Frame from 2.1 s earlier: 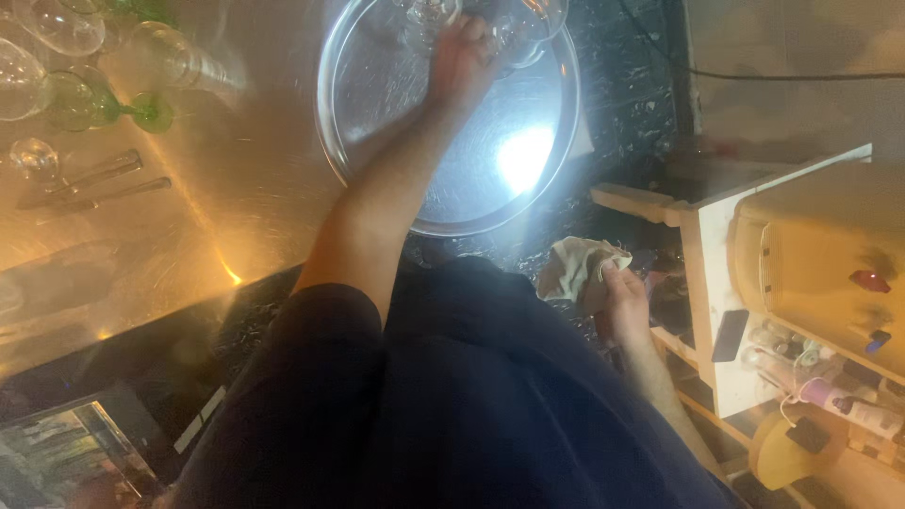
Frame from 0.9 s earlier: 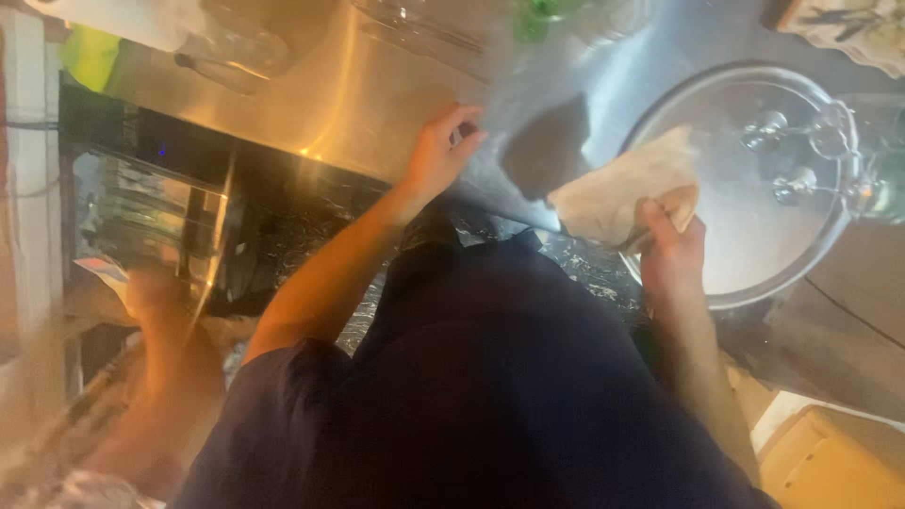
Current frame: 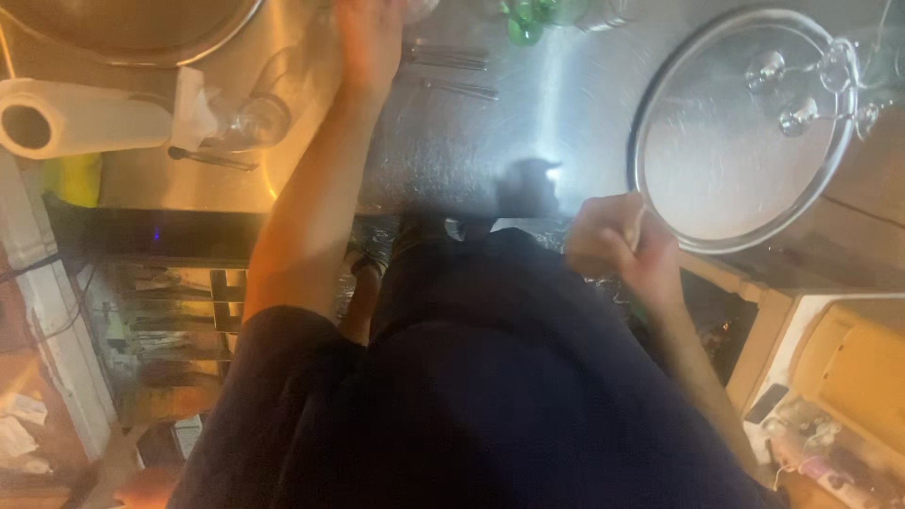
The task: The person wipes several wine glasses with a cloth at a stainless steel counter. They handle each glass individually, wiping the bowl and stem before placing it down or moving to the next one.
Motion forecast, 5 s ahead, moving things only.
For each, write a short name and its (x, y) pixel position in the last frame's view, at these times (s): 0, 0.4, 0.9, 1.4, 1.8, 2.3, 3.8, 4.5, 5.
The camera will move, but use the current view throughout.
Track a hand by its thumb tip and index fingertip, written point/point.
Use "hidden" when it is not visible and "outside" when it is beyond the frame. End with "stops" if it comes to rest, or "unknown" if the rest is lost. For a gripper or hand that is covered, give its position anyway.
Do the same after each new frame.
beige cloth: (601, 236) (621, 239) (599, 221) (550, 182) (537, 207) (537, 211) (518, 183) (515, 212) (632, 180)
clear wine glass: hidden (538, 141) (553, 148) (556, 145) (565, 146) (555, 151) (513, 118) (499, 134) (523, 121)
clear spray bottle with white trigger: (229, 119) (229, 119) (229, 119) (199, 112) (457, 184) (467, 185) (250, 125) (268, 101) (268, 101)
right hand: (612, 234)/(613, 221) (608, 236)/(609, 235) (591, 213)/(585, 199) (552, 159)/(558, 119) (537, 191)/(533, 205) (534, 204)/(528, 213) (521, 171)/(512, 162) (499, 195)/(504, 194) (619, 182)/(612, 186)

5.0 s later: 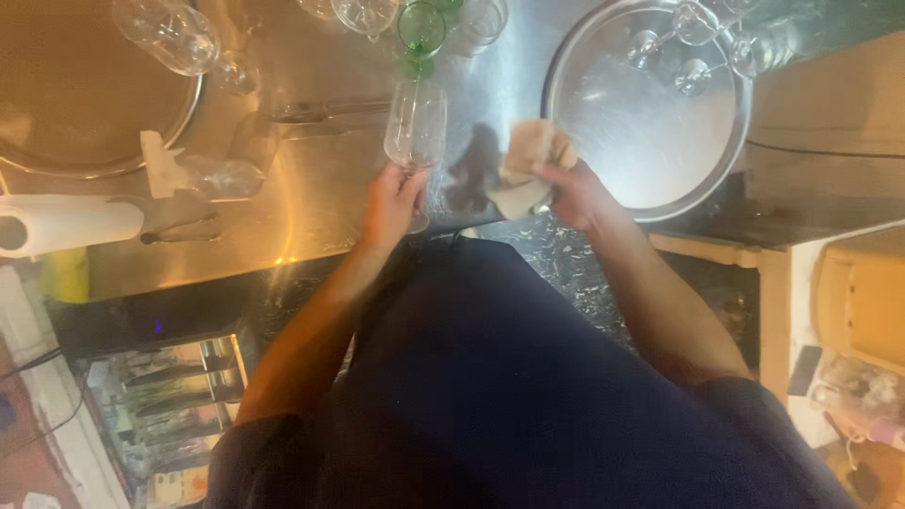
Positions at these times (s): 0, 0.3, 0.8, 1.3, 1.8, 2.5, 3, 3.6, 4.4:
beige cloth: (532, 165) (506, 149) (518, 119) (459, 120) (479, 122) (463, 151) (413, 227) (390, 304) (238, 306)
clear wine glass: (416, 139) (418, 139) (428, 135) (458, 152) (469, 147) (441, 171) (416, 238) (373, 329) (267, 303)
left hand: (424, 176)/(422, 195) (424, 181)/(426, 194) (435, 179)/(444, 185) (462, 185)/(462, 207) (469, 192)/(469, 211) (438, 213)/(446, 213) (410, 278)/(402, 286) (360, 353)/(354, 365) (251, 339)/(257, 346)
right hand: (519, 169)/(520, 176) (533, 122)/(526, 123) (569, 124)/(540, 107) (468, 165)/(465, 117) (488, 105)/(447, 126) (475, 151)/(455, 157) (424, 182)/(387, 216) (398, 264)/(381, 290) (250, 261)/(213, 288)

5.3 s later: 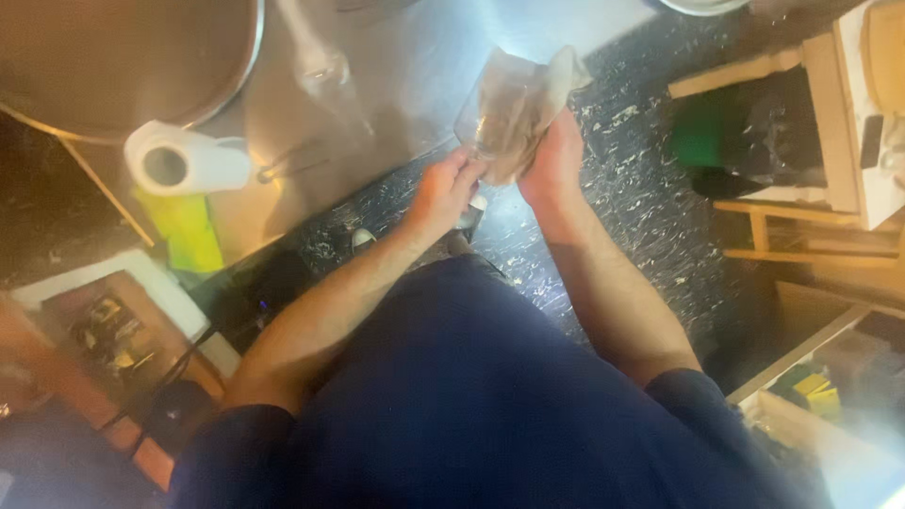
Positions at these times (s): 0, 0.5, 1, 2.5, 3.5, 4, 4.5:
beige cloth: (527, 107) (612, 27) outside outside outside outside outside
clear wine glass: (498, 120) (589, 53) outside outside outside outside outside
left hand: (482, 171)/(485, 179) (583, 101)/(578, 116) (599, 19)/(588, 41) outside outside outside outside
right hand: (560, 78)/(508, 84) (628, 3)/(600, 17) outside outside outside outside outside

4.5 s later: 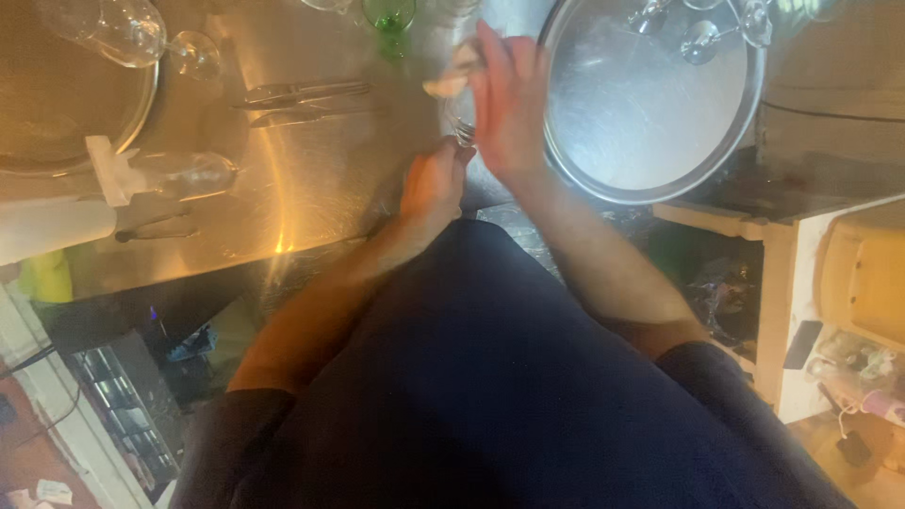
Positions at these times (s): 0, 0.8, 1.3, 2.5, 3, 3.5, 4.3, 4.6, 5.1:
beige cloth: (458, 71) (478, 72) (472, 92) (482, 111) (502, 107) (523, 97) (467, 106) (469, 105) (473, 100)
clear wine glass: (470, 96) (475, 99) (467, 105) (458, 84) (484, 98) (469, 102) (477, 110) (493, 113) (489, 111)
left hand: (462, 162)/(458, 165) (466, 156)/(465, 174) (466, 152)/(463, 172) (459, 139)/(464, 157) (478, 151)/(473, 168) (469, 155)/(473, 179) (467, 164)/(462, 190) (481, 163)/(466, 200) (478, 162)/(461, 194)
right hand: (480, 77)/(475, 37) (487, 113)/(467, 99) (489, 137)/(474, 119) (491, 102)/(479, 103) (526, 95)/(448, 62) (490, 81)/(485, 139) (499, 78)/(474, 94) (500, 74)/(490, 91) (508, 65)/(474, 82)

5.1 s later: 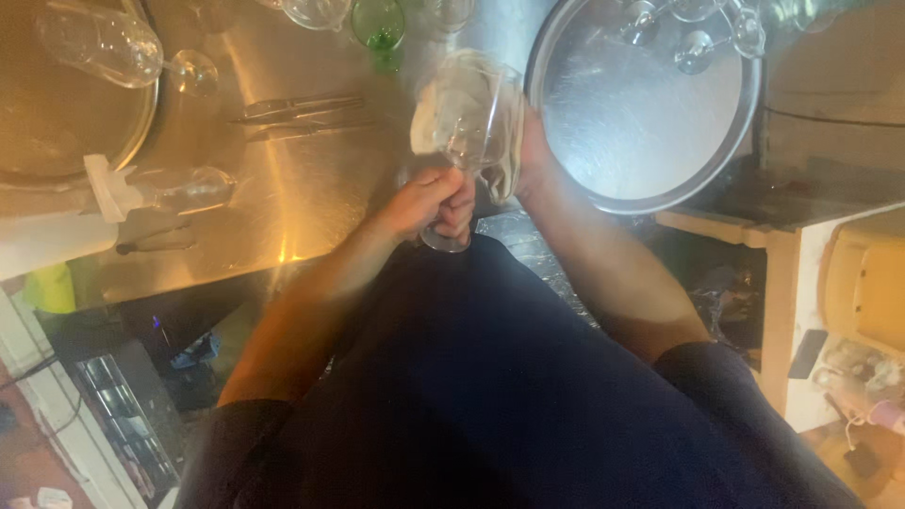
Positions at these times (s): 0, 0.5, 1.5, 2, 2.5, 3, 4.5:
beige cloth: (464, 116) (480, 101) (514, 136) (457, 119) (484, 143) (438, 195) (302, 269)
clear wine glass: (478, 127) (488, 118) (449, 96) (457, 99) (489, 103) (443, 133) (309, 215)
left hand: (467, 177)/(451, 208) (482, 170)/(464, 203) (453, 149)/(453, 179) (460, 164)/(468, 184) (488, 162)/(492, 186) (397, 252)/(391, 238) (228, 358)/(228, 347)
right hand: (498, 81)/(464, 99) (524, 70)/(478, 70) (522, 110)/(498, 120) (464, 152)/(450, 145) (491, 157)/(485, 149) (454, 177)/(445, 155) (306, 241)/(320, 246)

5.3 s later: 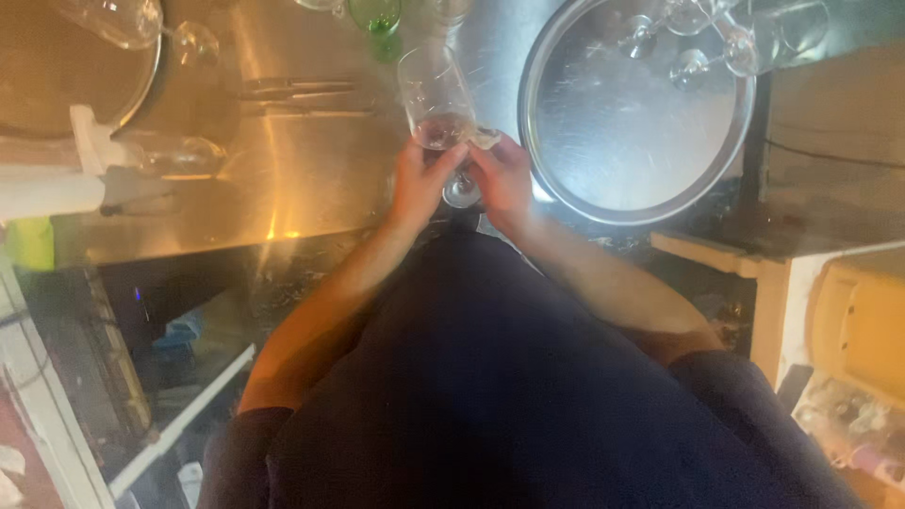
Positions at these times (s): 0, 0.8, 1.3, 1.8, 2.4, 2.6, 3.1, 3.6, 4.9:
beige cloth: (481, 141) (553, 82) (473, 67) (491, 75) (463, 89) (506, 71) (480, 63) (506, 108) (478, 92)
clear wine glass: (438, 107) (472, 82) (455, 90) (455, 94) (479, 112) (479, 94) (501, 110) (459, 67) (494, 112)
left hand: (467, 148)/(452, 131) (477, 142)/(476, 151) (453, 148)/(458, 162) (459, 150)/(460, 156) (471, 168)/(452, 191) (467, 147)/(469, 154) (485, 174)/(457, 201) (469, 127)/(463, 151) (481, 166)/(467, 188)
right hand: (463, 147)/(469, 142) (563, 90)/(541, 92) (452, 112)/(458, 97) (476, 90)/(493, 54) (512, 66)/(480, 87) (537, 60)/(509, 78) (519, 47)/(505, 107) (473, 136)/(478, 116) (511, 48)/(482, 72)

